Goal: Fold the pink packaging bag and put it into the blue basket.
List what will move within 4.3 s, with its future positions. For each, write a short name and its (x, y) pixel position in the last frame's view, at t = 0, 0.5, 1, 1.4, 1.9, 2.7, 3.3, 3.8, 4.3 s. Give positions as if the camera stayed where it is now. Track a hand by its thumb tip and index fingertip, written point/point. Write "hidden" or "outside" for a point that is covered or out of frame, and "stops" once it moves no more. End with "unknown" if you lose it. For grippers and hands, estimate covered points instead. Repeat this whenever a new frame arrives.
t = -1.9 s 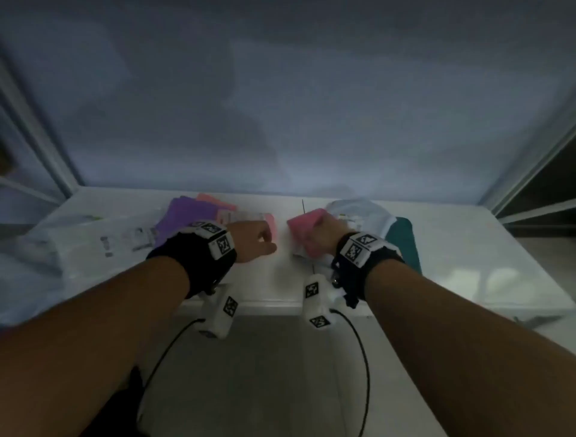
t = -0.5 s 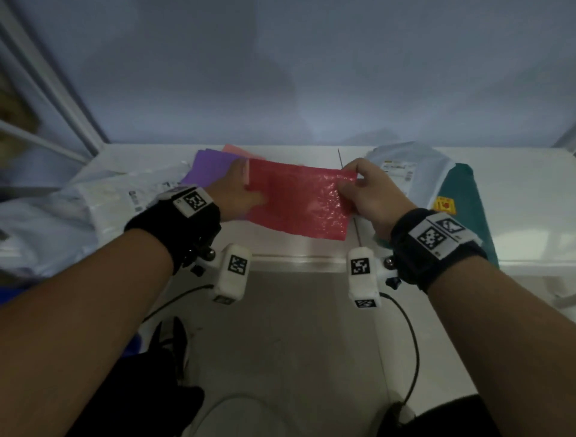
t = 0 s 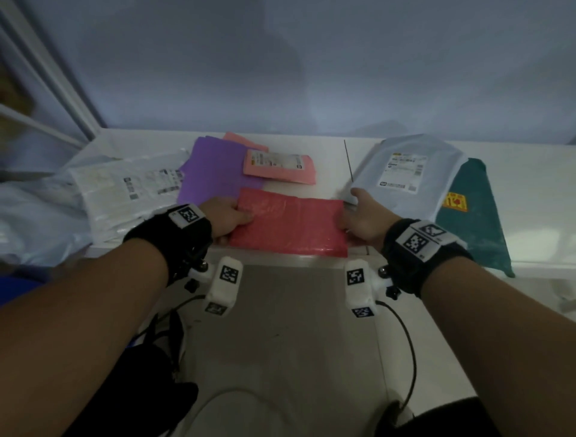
dark pink packaging bag: (292, 223) (299, 220) (305, 229) (291, 221) (294, 226) (304, 227) (312, 225) (306, 225) (304, 225)
left hand: (255, 213)/(247, 225) (267, 213)/(249, 183) (296, 229)/(295, 204) (295, 226)/(295, 204) (287, 226)/(280, 202) (295, 232)/(289, 202) (301, 225)/(298, 201) (299, 232)/(291, 204) (298, 232)/(289, 203)
right hand: (334, 218)/(350, 188) (347, 218)/(349, 214) (326, 221)/(332, 213) (297, 224)/(304, 208) (304, 230)/(314, 206) (314, 232)/(325, 206) (328, 218)/(333, 205) (314, 233)/(324, 207) (313, 232)/(323, 206)

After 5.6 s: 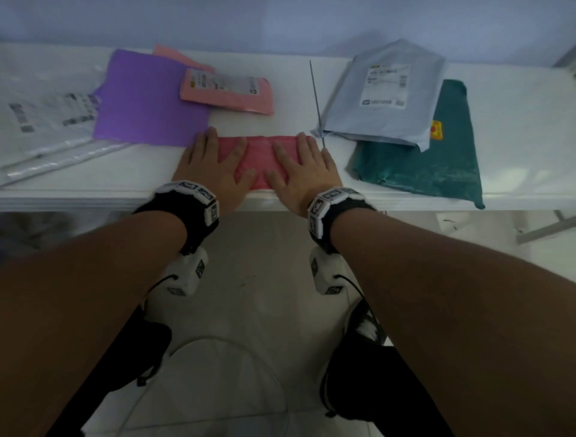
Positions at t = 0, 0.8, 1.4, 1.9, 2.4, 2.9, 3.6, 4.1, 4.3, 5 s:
dark pink packaging bag: (259, 161) (262, 177) (251, 135) (261, 158) (263, 165) stops
left hand: (253, 170)/(242, 136) (235, 216)/(248, 163) (198, 106)/(193, 110) (216, 150)/(210, 112) (247, 169)/(242, 153) (257, 167)/(257, 140) (258, 170)/(243, 137) stops
right hand: (268, 171)/(279, 141) (286, 202)/(286, 158) (304, 97)/(314, 94) (317, 145)/(324, 124) (277, 159)/(282, 140) (272, 170)/(279, 142) (270, 170)/(278, 142) (270, 170)/(279, 141) (271, 169)/(280, 140) (272, 173)/(283, 138)

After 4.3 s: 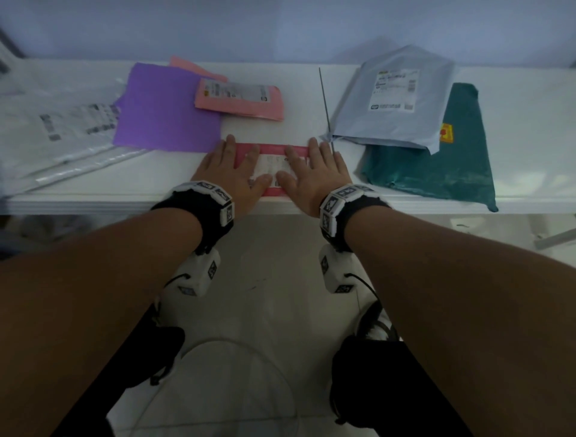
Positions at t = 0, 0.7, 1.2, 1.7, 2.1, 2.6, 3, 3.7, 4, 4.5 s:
dark pink packaging bag: (272, 169) (273, 168) (273, 174) (284, 56) (257, 87) (245, 137) (224, 115) (235, 63) (242, 109) (267, 161)
left hand: (269, 176)/(255, 144) (269, 178)/(255, 142) (264, 186)/(245, 144) outside outside (210, 79)/(205, 97) (195, 31)/(196, 49) (151, 11)/(149, 46) (178, 82)/(171, 107) (219, 160)/(213, 159)
right hand: (281, 173)/(290, 145) (282, 177)/(293, 143) (301, 155)/(306, 164) outside outside (290, 73)/(293, 90) (271, 44)/(264, 54) (312, 74)/(316, 76) (305, 137)/(299, 143) (309, 152)/(314, 163)

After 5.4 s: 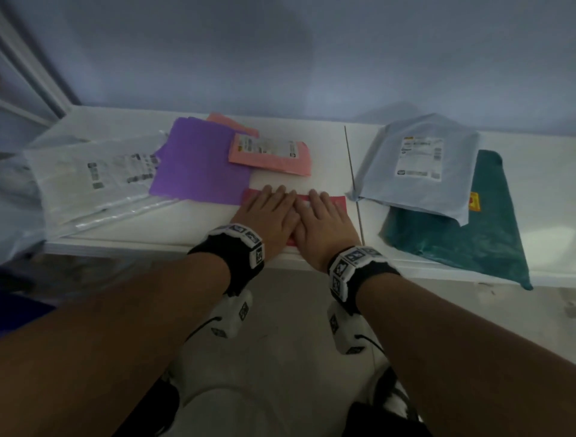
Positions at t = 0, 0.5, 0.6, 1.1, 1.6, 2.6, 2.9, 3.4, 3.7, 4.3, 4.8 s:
dark pink packaging bag: (294, 214) (294, 218) (296, 218) (291, 219) (291, 220) (287, 223) (288, 223) (287, 223) (288, 222) (289, 231) (297, 202)
left hand: (295, 215)/(293, 192) (283, 220)/(275, 190) (284, 219)/(276, 190) (286, 222)/(276, 192) (282, 225)/(275, 194) (281, 231)/(261, 198) (279, 233)/(261, 201) (275, 238)/(254, 203) (262, 265)/(262, 208) (255, 249)/(265, 233) (290, 166)/(285, 160)
right hand: (297, 219)/(299, 194) (296, 227)/(312, 195) (297, 226)/(312, 194) (298, 226)/(308, 197) (304, 224)/(303, 199) (304, 226)/(315, 196) (304, 225)/(316, 195) (305, 225)/(317, 195) (305, 224)/(317, 195) (306, 230)/(317, 194) (298, 165)/(306, 170)

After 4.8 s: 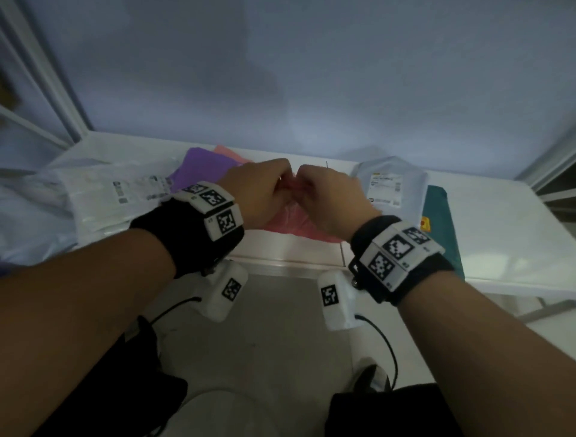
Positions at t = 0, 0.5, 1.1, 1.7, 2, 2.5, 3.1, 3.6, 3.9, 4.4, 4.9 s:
dark pink packaging bag: (295, 216) (305, 232) (291, 227) (288, 220) (286, 220) (269, 174) (254, 158) (106, 40) outside outside outside
left hand: (291, 190)/(287, 186) (281, 198)/(269, 201) (267, 192)/(261, 197) (256, 177)/(250, 185) (279, 194)/(267, 192) (232, 150)/(240, 148) (205, 153)/(207, 162) (63, 93)/(64, 111) outside outside outside
right hand: (297, 190)/(303, 194) (292, 183)/(291, 191) (296, 177)/(293, 183) (299, 164)/(296, 169) (287, 174)/(281, 177) (315, 191)/(313, 194) (309, 163)/(307, 176) (239, 49)/(238, 52) (7, 107)/outside outside outside

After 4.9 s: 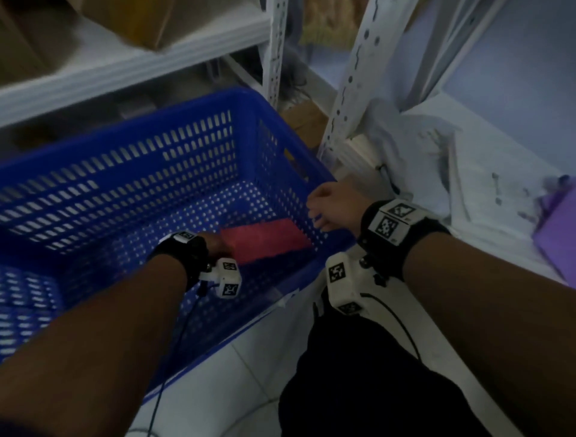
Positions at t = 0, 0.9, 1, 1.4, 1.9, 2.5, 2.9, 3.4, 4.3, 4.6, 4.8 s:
dark pink packaging bag: (264, 240) (305, 278) (305, 278) hidden hidden hidden hidden hidden hidden hidden hidden
left hand: (233, 250)/(227, 250) (431, 171)/(420, 182) (532, 175)/(515, 185) outside outside outside outside outside outside outside outside
right hand: (309, 201)/(309, 211) (546, 178)/(530, 198) outside outside outside outside outside outside outside outside outside

